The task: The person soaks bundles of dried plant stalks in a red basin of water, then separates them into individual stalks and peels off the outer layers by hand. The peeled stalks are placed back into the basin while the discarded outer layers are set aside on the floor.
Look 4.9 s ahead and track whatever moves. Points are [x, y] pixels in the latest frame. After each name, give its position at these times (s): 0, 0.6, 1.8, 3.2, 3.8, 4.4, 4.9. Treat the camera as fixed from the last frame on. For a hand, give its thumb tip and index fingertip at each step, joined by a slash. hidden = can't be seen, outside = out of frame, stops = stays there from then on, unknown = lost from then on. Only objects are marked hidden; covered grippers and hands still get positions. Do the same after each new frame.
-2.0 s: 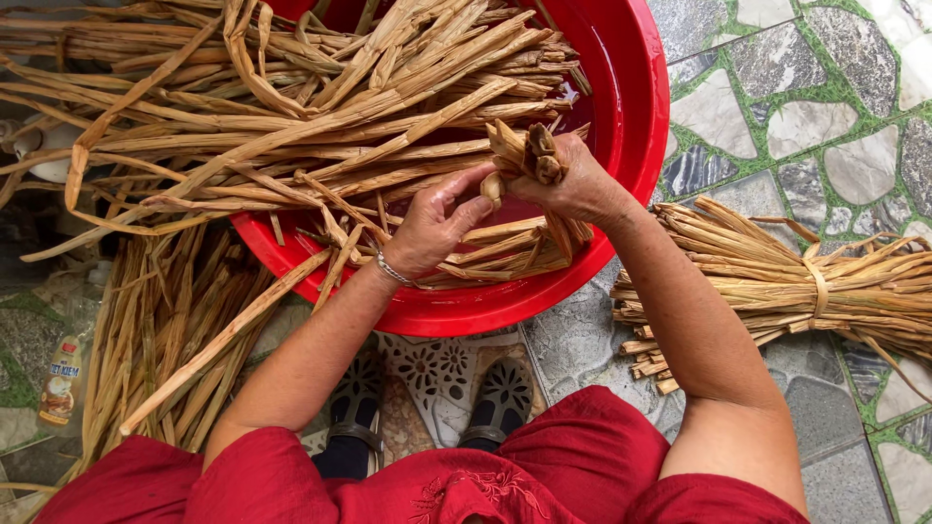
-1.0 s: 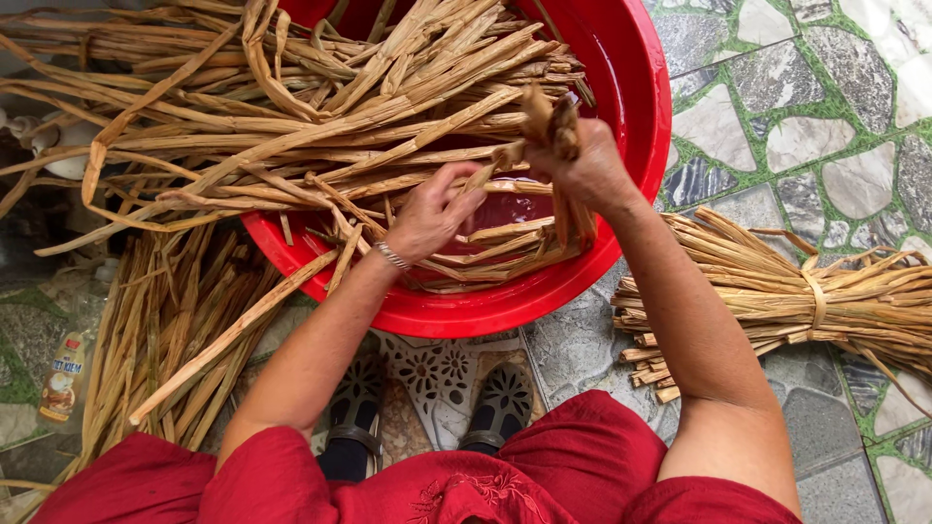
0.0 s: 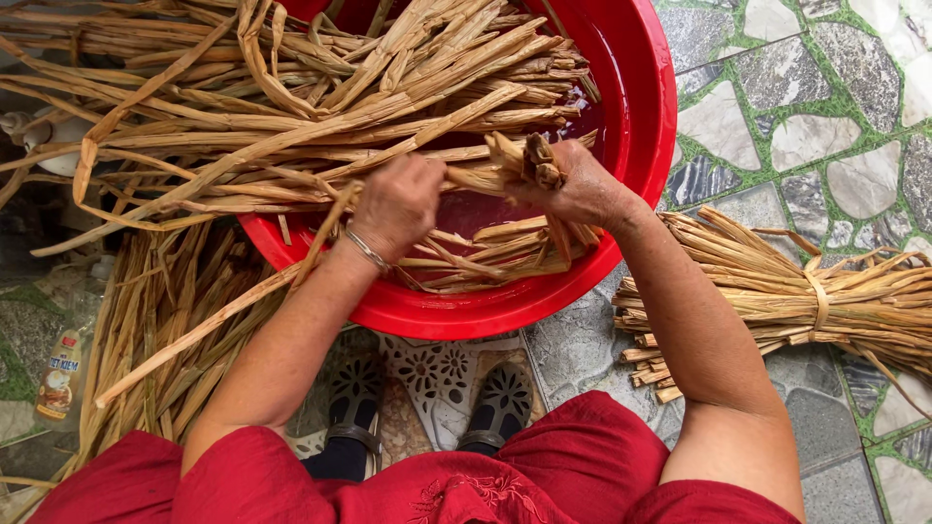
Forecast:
thick handful of dried stalks: [536, 182] [542, 179] [522, 203] [582, 169] [567, 173] [635, 131] [638, 146]
left hand: [436, 178]/[440, 179] [456, 175]/[450, 165] [479, 187]/[474, 191] [492, 149]/[496, 151] [551, 151]/[540, 166] [604, 161]/[593, 171] [577, 245]/[566, 245]
right hand: [510, 194]/[515, 182] [509, 189]/[515, 173] [494, 198]/[504, 189] [557, 125]/[559, 125] [566, 97]/[568, 94] [718, 30]/[723, 28] [841, 60]/[857, 60]

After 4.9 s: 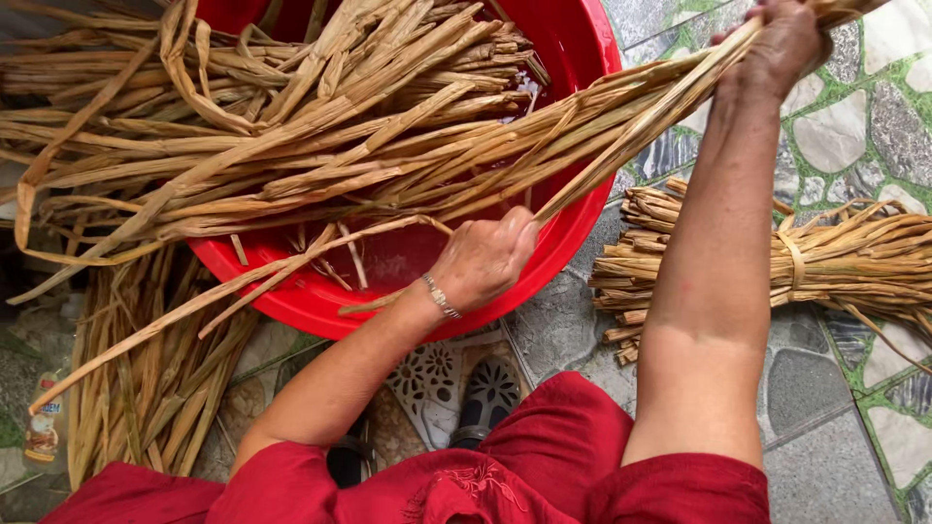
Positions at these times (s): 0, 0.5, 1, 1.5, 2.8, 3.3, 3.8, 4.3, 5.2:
thick handful of dried stalks: [582, 124] [614, 126] [525, 164] [470, 237] [631, 20] outside [121, 141] outside [100, 399]
left hand: [529, 232]/[520, 234] [452, 272]/[453, 263] [398, 244]/[435, 203] [381, 265]/[406, 240] [539, 164]/[526, 142] [266, 46]/[271, 61] [3, 408]/outside outside [187, 395]/[152, 352]
right hand: [776, 6]/[792, 4] [875, 15]/[873, 21] [531, 101]/[520, 94] [482, 180]/[479, 173] unknown

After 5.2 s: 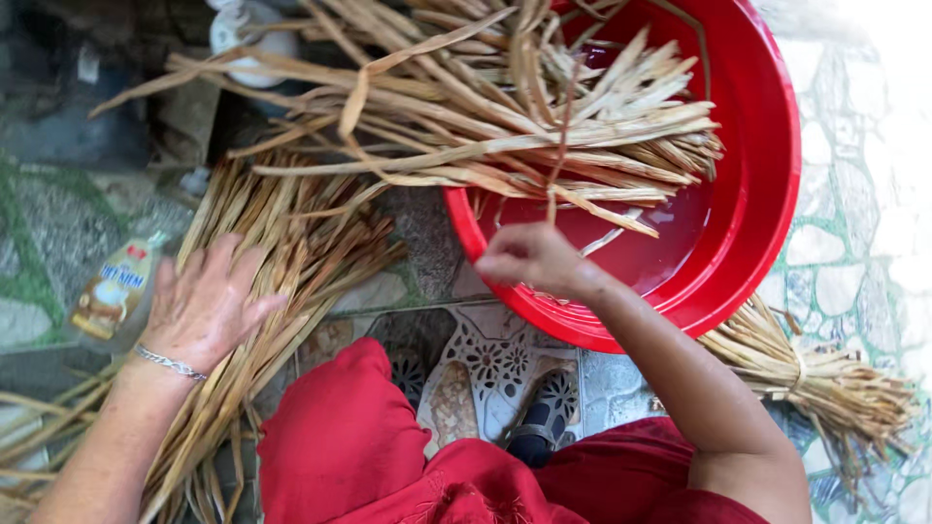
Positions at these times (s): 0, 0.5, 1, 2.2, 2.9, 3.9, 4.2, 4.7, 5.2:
large loose heap of dried stalks: [495, 109] [495, 109] [541, 98] outside outside outside stops
small bunch of wet stalks: hidden hidden hidden hidden hidden [557, 215] [585, 221] [571, 144] [629, 150]
left hand: [289, 305]/[271, 246] [694, 128]/[685, 55] [601, 59]/[544, 19] [620, 34]/outside outside [522, 219]/[529, 203] [550, 242]/[542, 239] [548, 190]/[545, 153] [616, 164]/[607, 179]
right hand: [484, 269]/[486, 266] [530, 261]/[536, 243] [590, 146]/[516, 141] outside [737, 17]/[721, 13] [572, 228]/[562, 226] [607, 221]/[604, 208] [662, 169]/[662, 158] [671, 125]/[636, 137]

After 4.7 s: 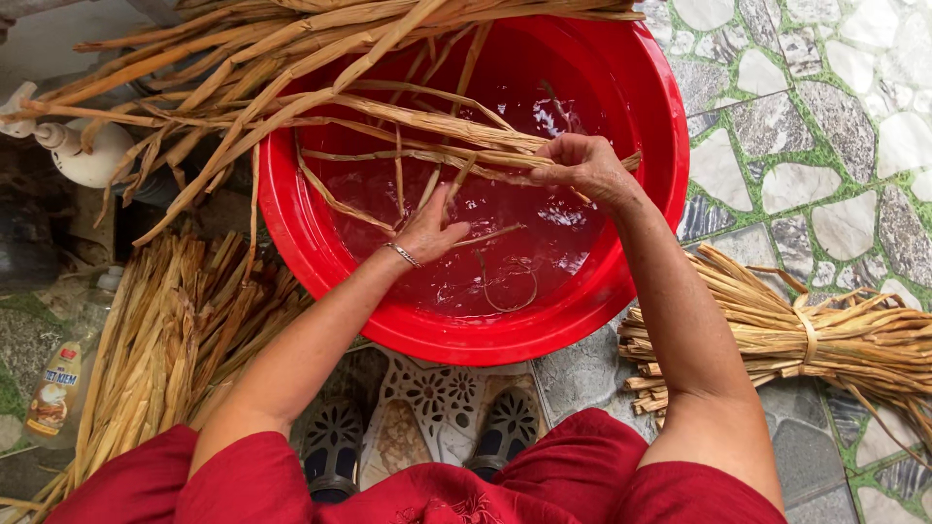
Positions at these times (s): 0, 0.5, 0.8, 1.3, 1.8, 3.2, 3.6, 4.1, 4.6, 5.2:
tied bundle of dried stalks: [794, 339] [794, 339] [794, 339] [794, 339] [794, 339] [794, 339] [794, 339] [794, 339] [794, 339] [737, 326]
small bunch of wet stalks: [459, 178] [500, 168] [553, 171] [627, 197] [562, 223] hidden [493, 148] [537, 181] [516, 118] [396, 197]
left hand: [460, 222]/[451, 191] [500, 183]/[501, 198] [539, 200]/[535, 212] [558, 266]/[547, 272] [439, 270]/[435, 266] [406, 132]/[420, 156] [463, 217]/[462, 226] [446, 255]/[445, 253] [516, 205]/[516, 179] [401, 232]/[399, 226]
right hand: [534, 176]/[536, 165] [513, 138]/[493, 156] [592, 85]/[574, 103] [786, 82]/[758, 86] [654, 97]/[655, 102] [407, 73]/[409, 74] [574, 31]/[546, 40] [681, 62]/[672, 76] [521, 117]/[492, 120] [773, 320]/[783, 387]

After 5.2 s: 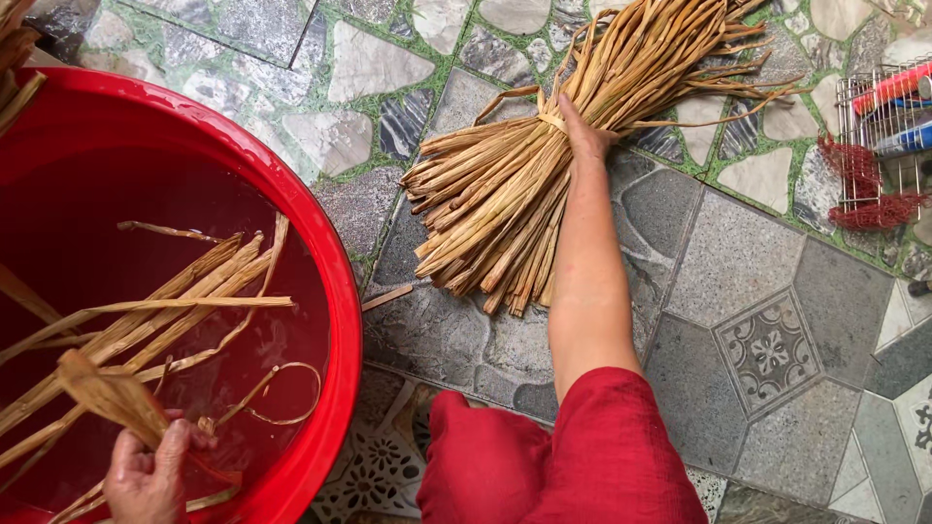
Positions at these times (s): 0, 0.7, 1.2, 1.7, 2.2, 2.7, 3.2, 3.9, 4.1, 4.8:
tied bundle of dried stalks: [546, 134] [615, 179] [642, 190] [646, 198] [551, 112] hidden outside outside stops
small bunch of wet stalks: [134, 410] [173, 395] [189, 377] [206, 384] [242, 375] [251, 334] [256, 323] [128, 324] [72, 359] [117, 340]
left hand: [178, 425]/[176, 419] [211, 414]/[202, 414] [223, 401]/[209, 404] [237, 410]/[225, 403] [259, 406]/[244, 395] [265, 370]/[258, 371] [258, 355]/[249, 352] [173, 347]/[183, 342] [110, 370]/[119, 340] [160, 368]/[182, 362]
right hand: [558, 104]/[624, 138] [667, 175]/[631, 162] [665, 171]/[652, 176] [669, 184]/[666, 172] [600, 67]/[607, 33] outside outside outside [18, 355]/[48, 334] outside/[8, 280]

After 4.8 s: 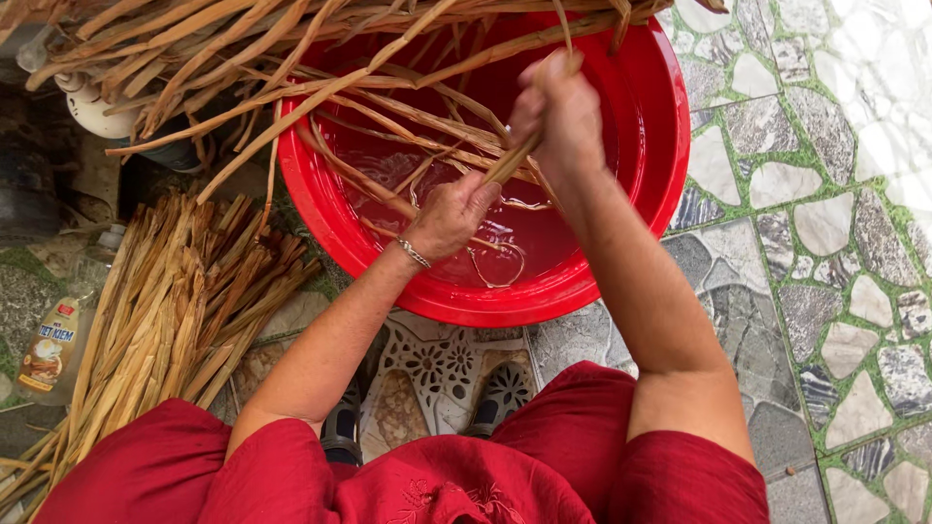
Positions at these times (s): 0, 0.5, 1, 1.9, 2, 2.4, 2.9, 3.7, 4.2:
small bunch of wet stalks: [513, 157] [605, 194] [489, 268] [516, 165] [509, 156] [515, 154] [555, 133] [612, 181] [590, 225]
left hand: [497, 193]/[493, 201] [518, 246]/[502, 249] [466, 205]/[472, 199] [492, 208]/[481, 209] [497, 182]/[493, 189] [499, 173]/[502, 179] [547, 155]/[541, 151] [536, 262]/[525, 266] [417, 232]/[417, 216]
right hand: [568, 55]/[542, 77] [783, 80]/[773, 97] [495, 237]/[492, 241] [504, 148]/[501, 153] [503, 146]/[495, 152] [509, 121]/[499, 135] [582, 72]/[569, 87] [752, 115]/[758, 113] [672, 115]/[681, 111]

